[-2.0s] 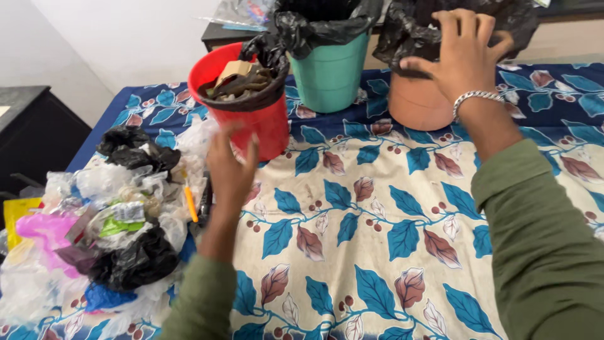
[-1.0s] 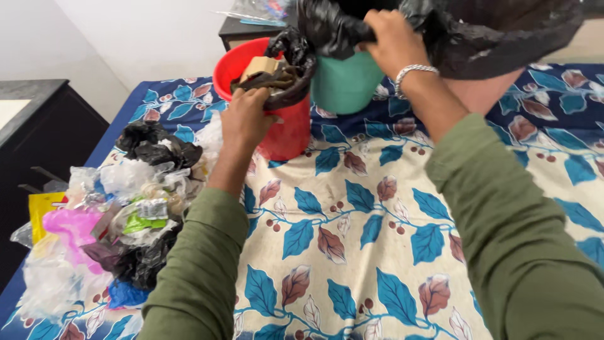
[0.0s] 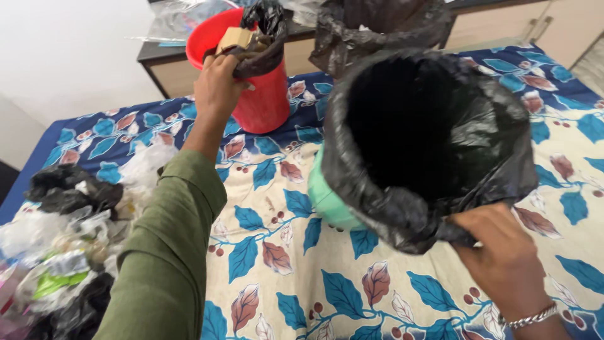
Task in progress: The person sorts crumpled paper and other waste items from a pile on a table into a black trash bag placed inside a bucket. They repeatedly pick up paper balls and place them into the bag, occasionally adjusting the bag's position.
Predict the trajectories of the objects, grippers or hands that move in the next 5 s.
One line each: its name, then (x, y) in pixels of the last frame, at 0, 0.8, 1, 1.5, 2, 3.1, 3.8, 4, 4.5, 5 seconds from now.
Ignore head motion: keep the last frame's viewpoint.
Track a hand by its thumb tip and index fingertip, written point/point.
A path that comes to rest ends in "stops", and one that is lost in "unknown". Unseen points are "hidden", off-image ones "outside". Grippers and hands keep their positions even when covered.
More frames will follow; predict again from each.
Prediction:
green bucket lined with a black bag: (420, 146) (378, 162) (348, 176) (293, 202) (282, 205) (277, 192) (270, 199) (292, 188) (290, 175) (308, 161)
left hand: (250, 88)/(242, 58) (230, 139)/(223, 134) (233, 253)/(244, 240) (268, 287)/(270, 269) (242, 281)/(243, 259) (260, 275)/(256, 258) (227, 260)/(226, 240) (259, 260)/(260, 246) (255, 268)/(261, 257) (273, 255)/(284, 250)
right hand: (451, 236)/(457, 218) (424, 256)/(416, 253) (395, 268)/(384, 265) (342, 311)/(325, 303) (397, 218)/(365, 202) (356, 221)/(353, 195) (344, 213)/(342, 198) (369, 185)/(373, 168) outside/(204, 324) (43, 284)/(55, 256)

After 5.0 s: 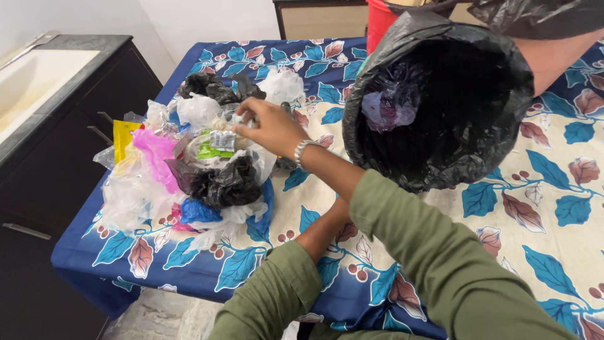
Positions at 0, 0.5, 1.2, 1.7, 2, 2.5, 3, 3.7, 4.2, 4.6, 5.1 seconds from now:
green bucket lined with a black bag: (438, 104) (435, 100) (423, 104) (408, 105) (409, 103) (415, 111) (404, 102) (430, 100) (433, 96) (428, 94) (410, 89)
crumpled clear plastic scrap: (226, 125) (240, 123) (417, 128) (409, 92) (391, 116) (391, 116) (391, 116) (391, 116) (391, 116) (391, 116) hidden
small silver and green wrapper: (223, 141) (228, 135) (433, 153) (407, 123) (417, 122) (442, 137) (375, 136) stops
lime green packet: (211, 150) (211, 150) (211, 150) (211, 150) (211, 150) (211, 150) (211, 150) (211, 150) (215, 140) (208, 97) (388, 106)
left hand: (374, 183)/(384, 182) (377, 183)/(386, 186) (375, 183)/(376, 175) (372, 178)/(372, 173) (371, 179)/(370, 172) (369, 183)/(369, 175) (367, 179)/(368, 169) (373, 184)/(371, 167) (374, 191)/(387, 184) (379, 197)/(378, 182) (376, 172)/(368, 162)
right hand: (233, 129)/(240, 114) (228, 139)/(229, 128) (420, 162)/(437, 142) (423, 126)/(419, 114) (430, 131)/(424, 120) (448, 140)/(471, 132) (396, 150)/(405, 143) (244, 131)/(249, 125) (230, 158)/(216, 142) (224, 98)/(219, 89) (402, 116)/(394, 93)

